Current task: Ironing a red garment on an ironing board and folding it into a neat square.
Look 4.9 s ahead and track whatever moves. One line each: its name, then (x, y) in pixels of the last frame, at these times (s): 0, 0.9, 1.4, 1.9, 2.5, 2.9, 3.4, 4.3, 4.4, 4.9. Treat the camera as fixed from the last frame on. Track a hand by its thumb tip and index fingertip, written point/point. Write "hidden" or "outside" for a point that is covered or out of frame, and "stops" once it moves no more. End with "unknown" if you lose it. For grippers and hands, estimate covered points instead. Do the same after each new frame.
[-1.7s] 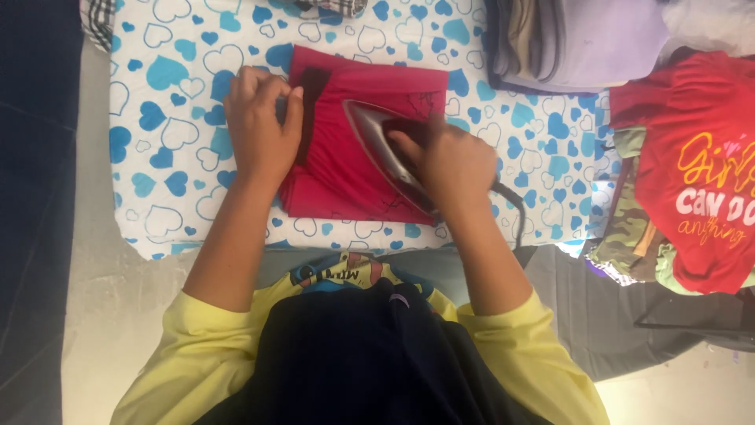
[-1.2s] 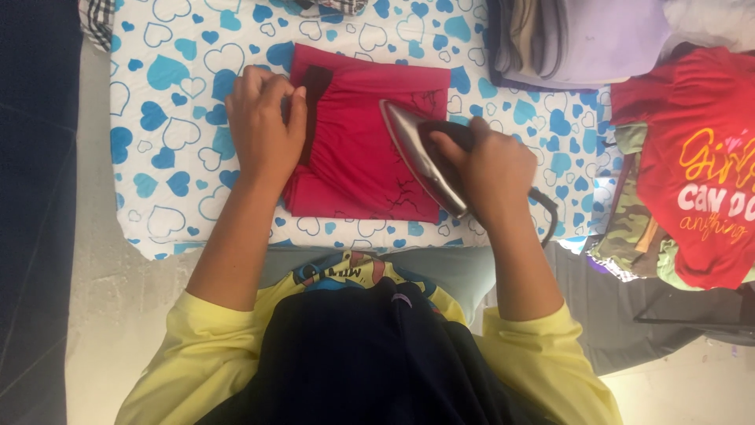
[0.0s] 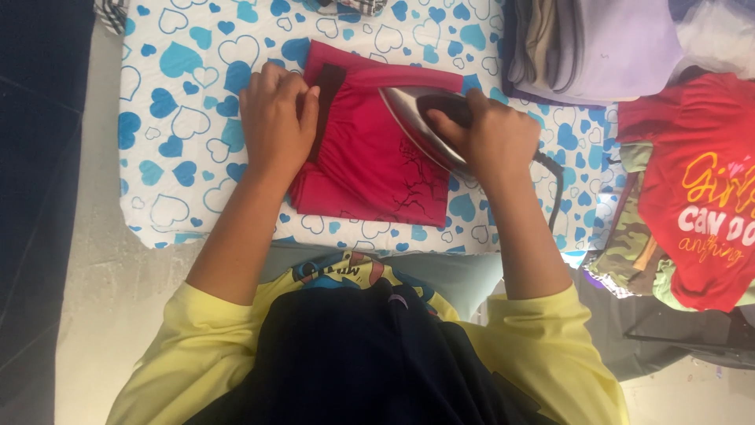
silver and black clothes iron: (444, 128) (414, 129) (401, 157) (391, 197) (414, 168) (431, 146) (441, 130) (424, 207) (416, 202) (419, 202)
left hand: (312, 87)/(304, 98) (310, 86)/(298, 113) (312, 86)/(301, 111) (314, 88)/(302, 115) stops
right hand: (429, 112)/(473, 107) (410, 113)/(448, 106) (395, 135)/(432, 132) (383, 199)/(418, 187) (405, 155)/(450, 149) (427, 131)/(469, 136) (432, 110)/(476, 118) (422, 207)/(461, 202) (414, 203)/(449, 192) (412, 206)/(452, 203)

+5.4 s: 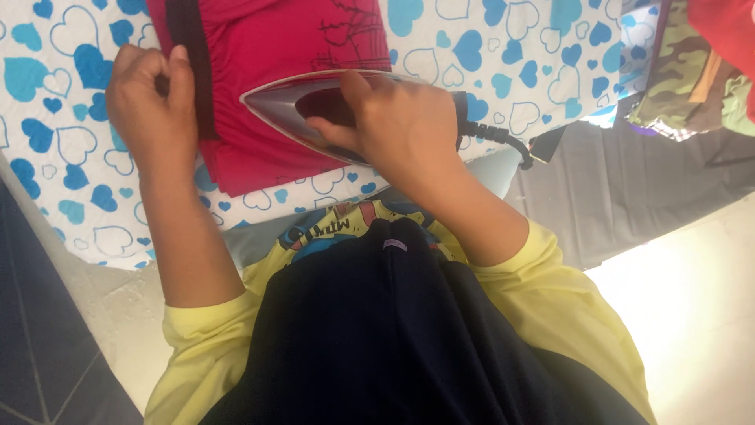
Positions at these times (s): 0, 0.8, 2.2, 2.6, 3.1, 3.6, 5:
silver and black clothes iron: (336, 113) (341, 106) (550, 21) (548, 22) (548, 22) (548, 22) outside
folded red garment with black print: (283, 77) (283, 77) (283, 77) (292, 102) (223, 235) (277, 70) (260, 73)
left hand: (174, 50)/(177, 90) (176, 50)/(181, 85) (360, 158)/(384, 111) (352, 161)/(363, 135) (154, 200)/(104, 178) outside (117, 11)/outside
right hand: (311, 121)/(364, 99) (322, 112)/(379, 97) (594, 76)/(558, 49) (446, 128)/(486, 109) (362, 249)/(364, 214) (526, 106)/(550, 109) outside

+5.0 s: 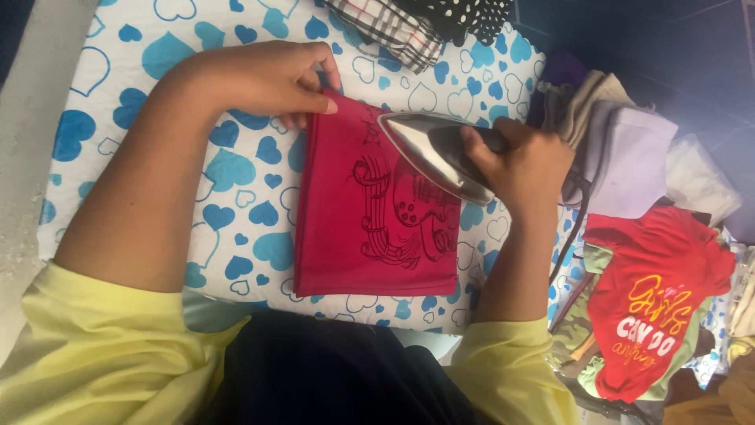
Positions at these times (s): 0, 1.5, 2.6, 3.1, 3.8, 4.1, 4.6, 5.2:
silver and black clothes iron: (448, 153) (420, 150) (397, 182) (391, 174) (389, 205) (386, 219) (382, 248) (401, 214)
left hand: (335, 113)/(332, 94) (334, 108)/(327, 105) (341, 119)/(330, 106) (340, 114)/(330, 107) (340, 122)/(327, 113) stops
right hand: (464, 128)/(501, 155) (426, 137)/(469, 156) (398, 189)/(443, 191) (393, 176)/(430, 165) (395, 218)/(446, 223) (393, 241)/(425, 233) (389, 277)/(439, 262) (410, 232)/(440, 230)

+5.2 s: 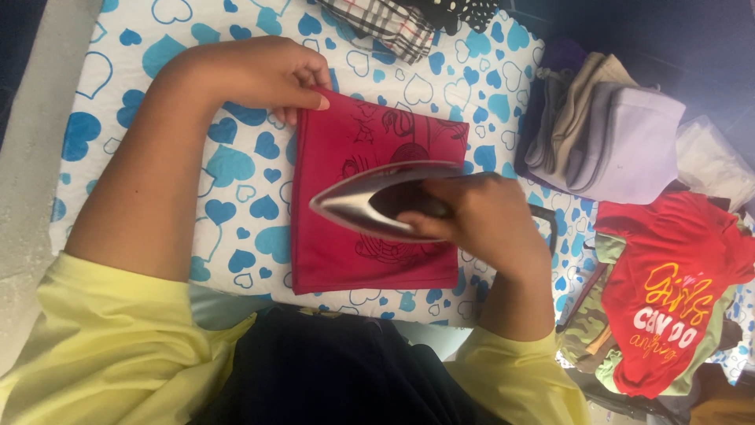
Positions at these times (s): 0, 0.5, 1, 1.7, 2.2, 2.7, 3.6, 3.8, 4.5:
silver and black clothes iron: (395, 201) (413, 152) (413, 151) (418, 141) (423, 136) (421, 138) (385, 187) (381, 184) (375, 233)
left hand: (331, 110)/(322, 104) (329, 105)/(324, 88) (329, 105)/(321, 92) (325, 107)/(320, 108) (325, 107)/(321, 108) (325, 105)/(318, 111) (331, 108)/(322, 105) (332, 110)/(322, 102) (333, 112)/(327, 107)
right hand: (404, 217)/(435, 216) (418, 153)/(449, 131) (412, 155)/(451, 130) (421, 133)/(463, 136) (427, 123)/(469, 131) (424, 123)/(468, 143) (389, 198)/(424, 190) (386, 193)/(423, 187) (381, 255)/(426, 244)

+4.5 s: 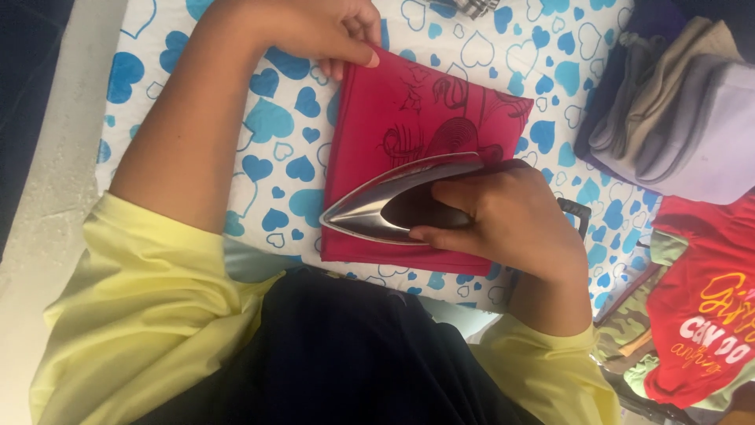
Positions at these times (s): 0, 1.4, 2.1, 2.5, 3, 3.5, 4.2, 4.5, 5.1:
silver and black clothes iron: (413, 205) (489, 135) (438, 140) (426, 150) (420, 175) (412, 212) (461, 172) (481, 128) (462, 170)
right hand: (416, 230)/(466, 224) (497, 122)/(541, 140) (442, 149)/(480, 138) (432, 163)/(469, 150) (426, 198)/(467, 197) (410, 239)/(452, 228) (470, 178)/(496, 153) (486, 116)/(529, 120) (478, 172)/(509, 162)

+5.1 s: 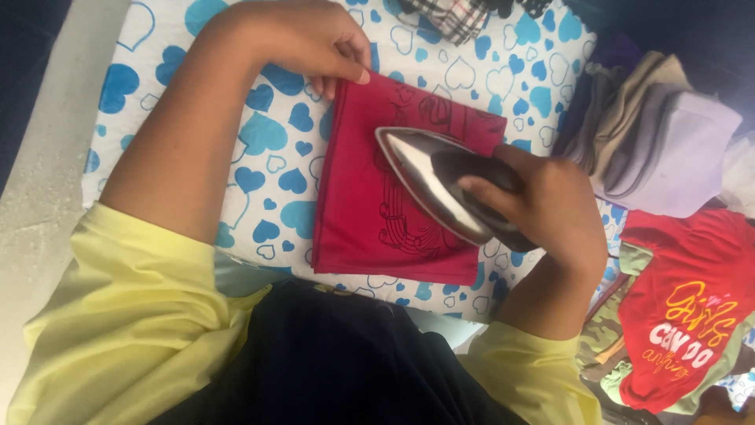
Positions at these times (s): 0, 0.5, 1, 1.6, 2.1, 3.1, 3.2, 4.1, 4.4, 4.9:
silver and black clothes iron: (451, 182) (414, 205) (391, 236) (429, 157) (468, 151) (457, 141) (459, 141) (412, 196) (404, 198) (474, 146)
left hand: (367, 79)/(360, 85) (370, 87)/(363, 85) (370, 87)/(362, 84) (383, 67)/(365, 67) (357, 101)/(366, 74) (365, 70)/(366, 67) (365, 73)/(365, 72) (366, 79)/(363, 76) (369, 85)/(364, 76) (364, 73)/(365, 76)
right hand: (466, 184)/(494, 175) (424, 217)/(448, 199) (394, 250)/(434, 236) (435, 160)/(481, 162) (474, 135)/(515, 148) (462, 126)/(508, 144) (461, 127)/(510, 145) (417, 216)/(447, 211) (410, 202)/(428, 183) (479, 132)/(516, 140)

